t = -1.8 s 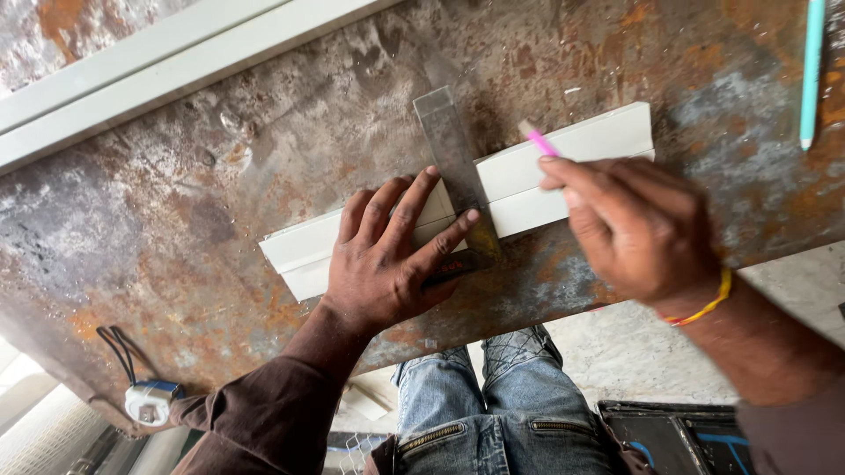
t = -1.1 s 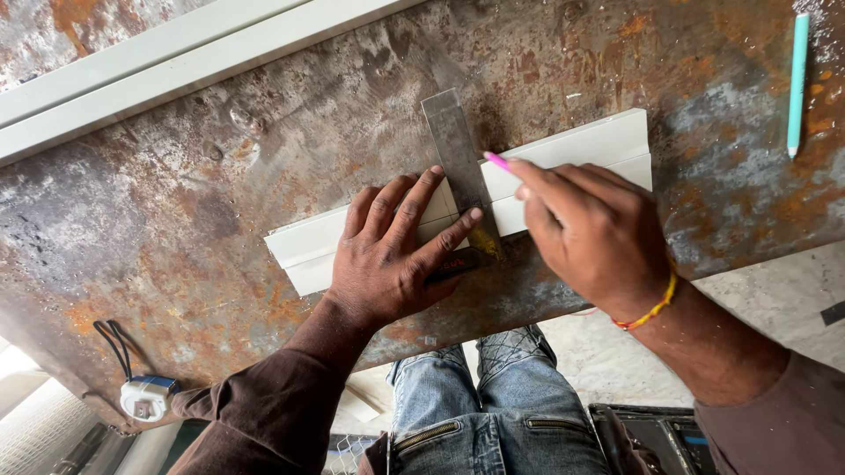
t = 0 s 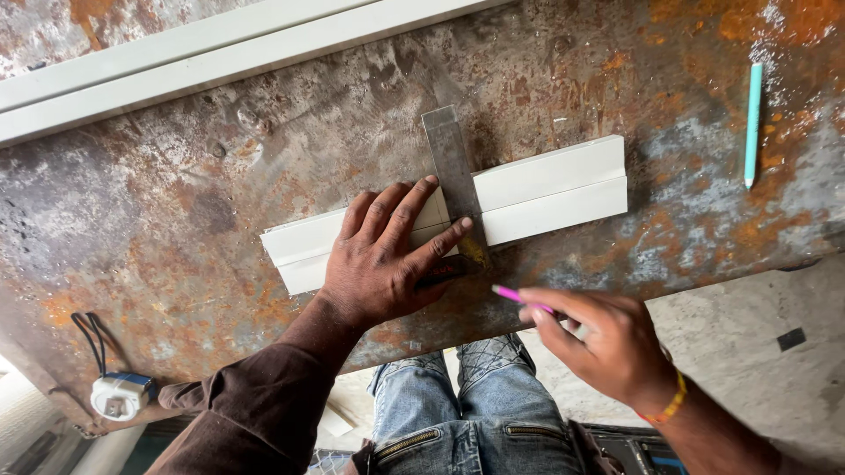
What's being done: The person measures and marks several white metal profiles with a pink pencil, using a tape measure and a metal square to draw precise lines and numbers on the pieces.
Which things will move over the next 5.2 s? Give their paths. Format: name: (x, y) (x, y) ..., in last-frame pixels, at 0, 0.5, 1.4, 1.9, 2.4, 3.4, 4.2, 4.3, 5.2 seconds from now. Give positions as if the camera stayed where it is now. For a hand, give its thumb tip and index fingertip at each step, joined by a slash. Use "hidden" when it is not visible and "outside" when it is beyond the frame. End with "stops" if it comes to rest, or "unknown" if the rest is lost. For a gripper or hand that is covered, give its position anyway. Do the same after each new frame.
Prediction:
pink pencil: (523, 300) (570, 252) (507, 141) (503, 132) (532, 146) (474, 213) (488, 239) (525, 254) (512, 160)
metal try square: (457, 189) (454, 186) (369, 172) (403, 134) (404, 129) (401, 138) (407, 137) (407, 139) (135, 292)
short white metal profile: (445, 199) (445, 199) (455, 189) (458, 180) (460, 187) (460, 187) (460, 187) (460, 187) (463, 204)
left hand: (459, 274)/(471, 217) (438, 277)/(450, 244) (389, 267)/(397, 233) (410, 232)/(421, 197) (408, 237)/(423, 196) (406, 241)/(423, 201) (407, 241)/(424, 202) (412, 240)/(422, 203) (264, 288)/(224, 309)
right hand: (530, 313)/(522, 279) (606, 265)/(593, 246) (514, 185)/(502, 160) (508, 177)/(495, 153) (505, 172)/(501, 138) (467, 223)/(460, 193) (483, 245)/(475, 218) (512, 261)/(500, 236) (526, 256)/(493, 170)

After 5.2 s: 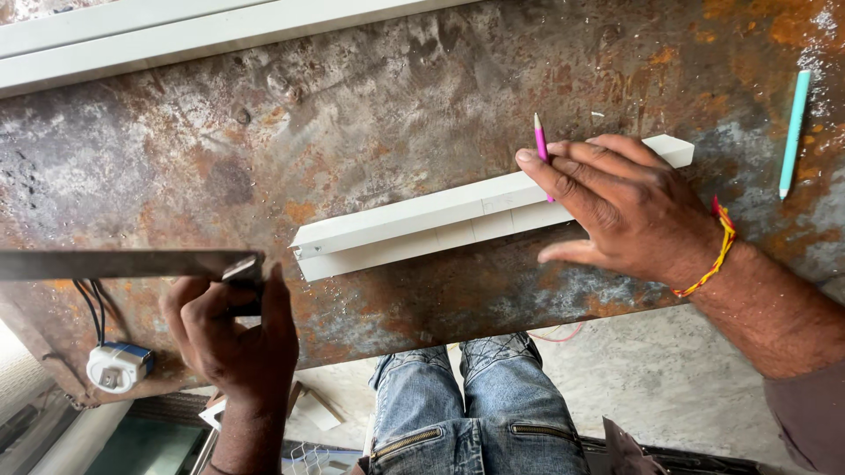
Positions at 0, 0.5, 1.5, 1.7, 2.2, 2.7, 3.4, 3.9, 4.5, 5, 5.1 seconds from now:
pink pencil: (543, 153) (544, 148) (527, 139) (523, 150) (523, 152) (515, 155) (515, 229) (493, 239) (498, 289) (570, 139) (572, 140)
metal try square: (145, 265) (154, 270) (192, 265) (212, 260) (431, 187) (410, 161) (384, 169) (388, 170) (394, 166) (415, 159) (444, 149)
short white metal profile: (483, 228) (482, 217) (487, 208) (482, 211) (487, 212) (481, 215) (487, 207) (487, 207) (487, 207) (497, 210) (500, 210)
left hand: (276, 271)/(235, 289) (270, 276)/(230, 292) (312, 278)/(278, 290) (316, 277)/(280, 290) (413, 300)/(425, 274) (424, 266)/(435, 219) (421, 270)/(429, 222) (419, 273)/(429, 223) (421, 271)/(429, 221) (438, 269)/(452, 218) (463, 262)/(479, 214)
right hand: (547, 253)/(525, 161) (556, 226)/(525, 155) (546, 214)/(517, 156) (543, 220)/(511, 166) (544, 223)/(510, 167) (541, 220)/(509, 170) (508, 243)/(500, 206) (485, 252)/(479, 227) (491, 287)/(484, 259) (584, 199)/(561, 162) (587, 194)/(560, 160)

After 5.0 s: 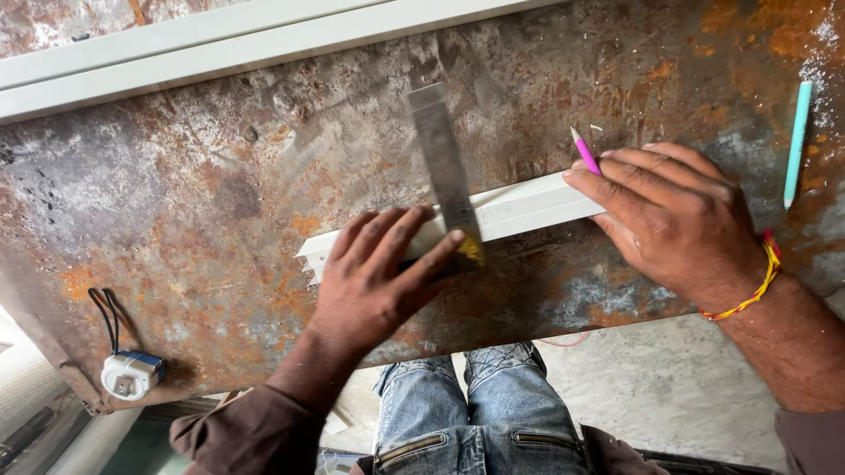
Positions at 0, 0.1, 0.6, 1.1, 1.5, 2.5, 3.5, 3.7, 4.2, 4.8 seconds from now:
pink pencil: (586, 154) (588, 156) (591, 156) (610, 165) (519, 209) hidden (512, 298) (441, 452) outside outside
metal try square: (445, 177) (478, 168) (502, 157) (497, 151) (488, 146) (480, 142) (180, 382) stops
short white metal profile: (507, 198) (509, 198) (501, 205) (492, 205) (492, 205) (492, 205) (431, 283) (361, 377) (354, 462) outside
short white metal profile: (510, 222) (513, 222) (505, 228) (498, 228) (498, 228) (498, 228) (413, 321) (328, 436) outside outside
left hand: (448, 278)/(466, 229) (474, 272)/(493, 225) (493, 256)/(526, 217) (488, 257)/(532, 220) (500, 260)/(536, 225) (506, 258)/(533, 221) (349, 379)/(320, 318) (276, 411)/(300, 334) outside/(238, 474) outside
right hand: (597, 214)/(576, 177) (600, 210)/(575, 175) (599, 217)/(576, 176) (582, 227)/(576, 168) (530, 225)/(515, 190) (502, 196)/(485, 174) (511, 361)/(507, 311) outside outside outside

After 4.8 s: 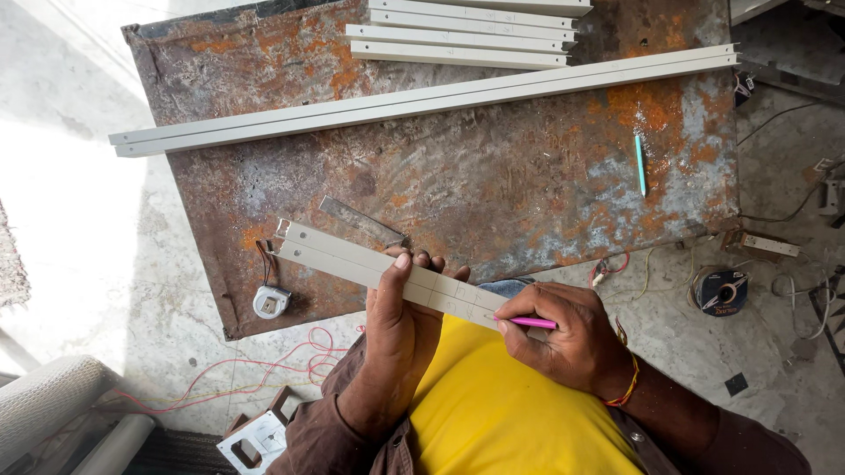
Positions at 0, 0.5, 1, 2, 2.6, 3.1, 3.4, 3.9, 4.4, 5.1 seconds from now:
pink pencil: (531, 322) (528, 325) (551, 339) (547, 336) (558, 324) (549, 322) (548, 322) (563, 334) (566, 324) (567, 326)
left hand: (402, 260)/(406, 255) (403, 262)/(407, 259) (404, 264)/(407, 261) (411, 263)/(411, 257) (411, 264)/(413, 258) (411, 265)/(413, 260) (410, 265)/(413, 262) (411, 265)/(414, 260) (413, 264)/(414, 256) (421, 261)/(420, 253)
right hand: (504, 325)/(509, 316) (503, 330)/(508, 322) (523, 340)/(528, 334) (523, 340)/(524, 331) (533, 326)/(533, 317) (523, 324)/(526, 316) (524, 323)/(527, 316) (538, 335)/(542, 328) (542, 328)/(544, 321) (541, 325)/(545, 320)

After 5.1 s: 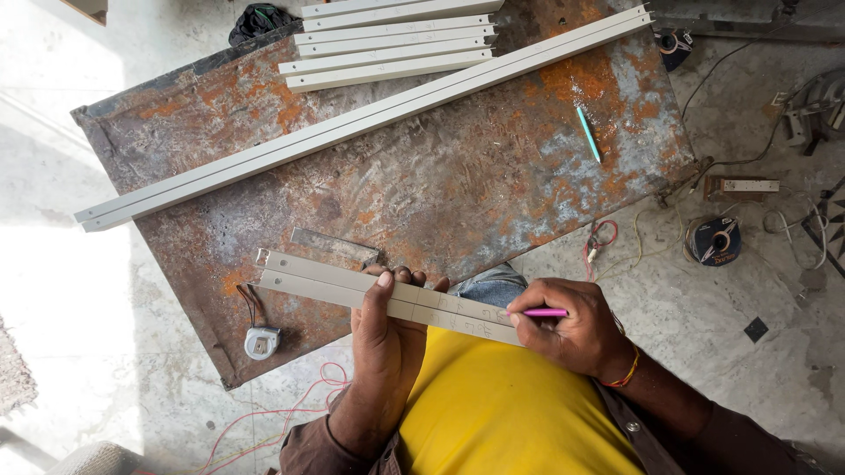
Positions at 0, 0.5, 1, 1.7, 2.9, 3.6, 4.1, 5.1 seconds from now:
pink pencil: (541, 313) (580, 281) (634, 254) (711, 219) (730, 180) (734, 188) (732, 189) (704, 186)
short white metal profile: (422, 297) (453, 287) (547, 228) (652, 217) (681, 214) (684, 216) (672, 219) (648, 218)
short white metal profile: (417, 314) (445, 306) (536, 251) (633, 248) (670, 251) (675, 254) (662, 256) (639, 253)
left hand: (385, 279)/(384, 272) (418, 268)/(420, 260) (505, 223)/(487, 178) (603, 204)/(595, 186) (668, 229)/(664, 219) (673, 230)/(670, 220) (659, 231)/(655, 223) (622, 230)/(621, 224)
right hand: (517, 317)/(519, 311) (558, 284)/(539, 272) (623, 302)/(582, 247) (712, 255)/(655, 237) (728, 194)/(710, 186) (729, 201)/(714, 191) (726, 202)/(711, 192) (707, 204)/(695, 193)

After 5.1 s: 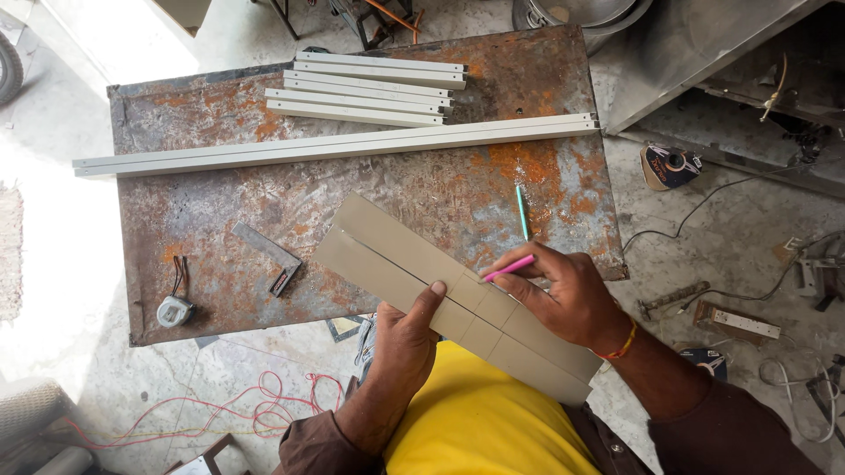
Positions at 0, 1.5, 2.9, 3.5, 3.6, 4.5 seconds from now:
pink pencil: (508, 268) (538, 285) (495, 260) (491, 262) stops
right hand: (504, 285)/(502, 272) (533, 299)/(527, 290) (503, 263)/(494, 258) (500, 266)/(492, 261) stops

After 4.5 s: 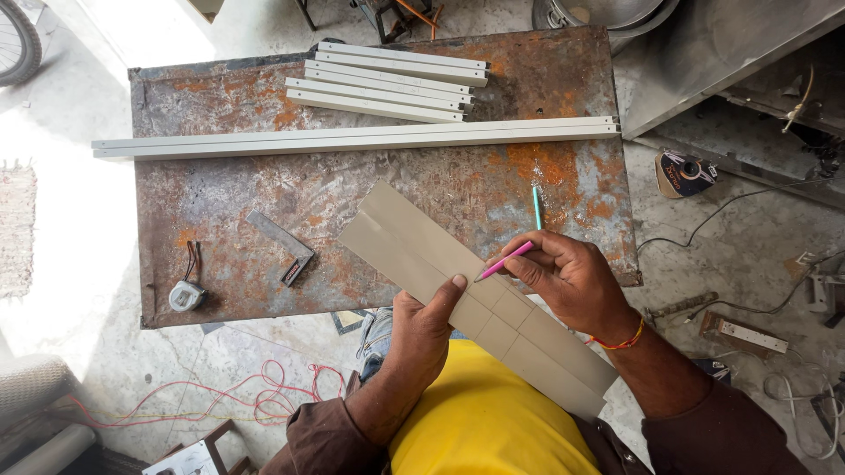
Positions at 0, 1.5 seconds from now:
right hand: (512, 264)/(504, 260) (528, 277)/(521, 269)

